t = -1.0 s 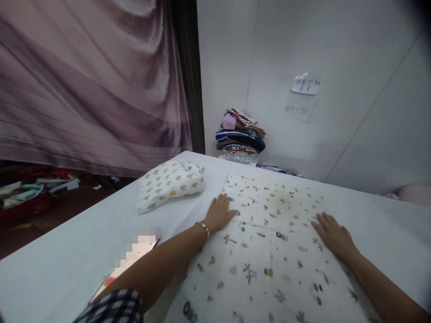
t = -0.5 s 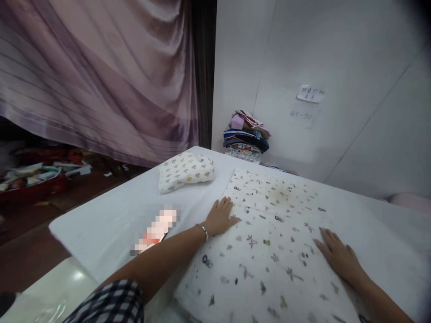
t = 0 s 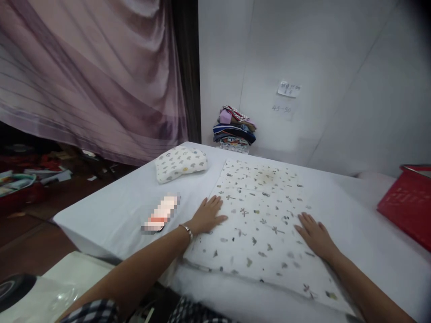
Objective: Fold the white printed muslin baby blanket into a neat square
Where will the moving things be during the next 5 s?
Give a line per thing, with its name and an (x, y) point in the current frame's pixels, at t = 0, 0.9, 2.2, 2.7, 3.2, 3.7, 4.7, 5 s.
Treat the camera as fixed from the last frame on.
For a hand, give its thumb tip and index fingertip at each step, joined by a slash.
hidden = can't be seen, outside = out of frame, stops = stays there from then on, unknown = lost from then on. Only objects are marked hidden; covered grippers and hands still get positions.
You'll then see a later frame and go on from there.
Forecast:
right hand: (297, 229)/(298, 218) (250, 202)/(255, 194) (265, 252)/(262, 231) (199, 270)/(194, 259) (195, 263)/(195, 263) (199, 256)/(199, 260) (197, 261)/(197, 266) (196, 262)/(197, 267)

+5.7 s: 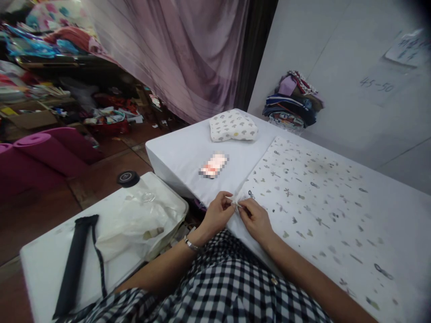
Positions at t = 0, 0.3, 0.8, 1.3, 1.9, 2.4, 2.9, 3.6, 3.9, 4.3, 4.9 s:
white printed muslin blanket: (312, 203) (311, 201) (310, 200) (311, 199) (313, 199) (301, 197) (298, 196) (301, 200) (298, 197) (302, 195) (298, 188)
left hand: (235, 207)/(233, 198) (236, 204)/(233, 197) (231, 203)/(230, 197) (230, 203)/(229, 196) (248, 202)/(250, 190) (248, 206)/(250, 191) (247, 204)/(248, 190) (258, 193)/(255, 181) (287, 165)/(282, 154) (281, 157)/(272, 150) (285, 142)/(278, 137)
right hand: (241, 208)/(237, 207) (239, 212)/(235, 210) (248, 227)/(240, 214) (261, 238)/(256, 214) (258, 248)/(257, 216) (334, 263)/(335, 243) (359, 276)/(362, 258) (345, 224)/(354, 219) (343, 230)/(345, 221) (343, 237)/(337, 228) (343, 236)/(353, 222)

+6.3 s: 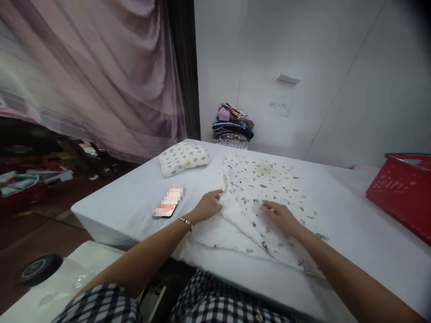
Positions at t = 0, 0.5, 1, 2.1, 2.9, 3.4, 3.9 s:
white printed muslin blanket: (264, 205) (259, 204) (254, 201) (258, 206) (259, 205) (251, 209) (252, 203)
left hand: (219, 207)/(222, 194) (198, 225)/(209, 222) (193, 228)/(202, 223) (202, 227)/(195, 230) (201, 231)/(197, 224) (200, 228)/(194, 230) (201, 220)/(199, 210)
right hand: (267, 208)/(263, 202) (233, 231)/(229, 216) (224, 250)/(218, 244) (214, 253)/(209, 246) (228, 202)/(229, 190) (240, 196)/(242, 189) (336, 264)/(336, 254)

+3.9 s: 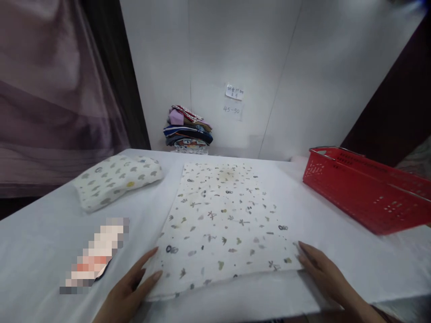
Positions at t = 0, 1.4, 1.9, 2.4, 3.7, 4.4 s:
white printed muslin blanket: (221, 218) (227, 227) (228, 212) (230, 202) (224, 198) (221, 198)
left hand: (156, 268)/(153, 251) (132, 287)/(141, 273) unknown
right hand: (300, 253)/(298, 242) (321, 260)/(312, 254) unknown

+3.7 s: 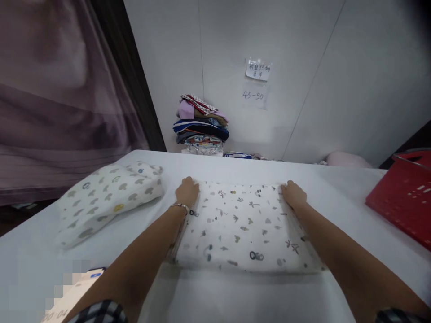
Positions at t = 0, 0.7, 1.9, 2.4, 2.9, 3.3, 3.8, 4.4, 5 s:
white printed muslin blanket: (242, 224) (238, 224) (259, 249) outside (304, 307) (305, 307) (303, 306) (301, 308) (290, 322)
left hand: (197, 184)/(193, 182) (218, 202)/(213, 190) (191, 270)/(183, 255) outside/(202, 318) (201, 266)/(206, 249) (199, 266)/(204, 246) (199, 265)/(204, 245) (201, 261)/(204, 244) (201, 260)/(202, 244)
right hand: (283, 186)/(285, 185) (252, 195)/(252, 186) unknown

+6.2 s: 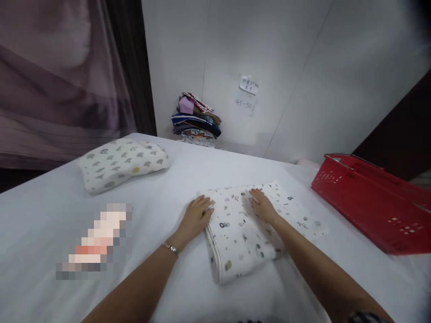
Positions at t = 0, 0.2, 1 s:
left hand: (211, 209)/(213, 203) (212, 199)/(213, 197) (212, 195)/(211, 195)
right hand: (251, 200)/(248, 193) (249, 190)/(244, 186) (253, 190)/(250, 191)

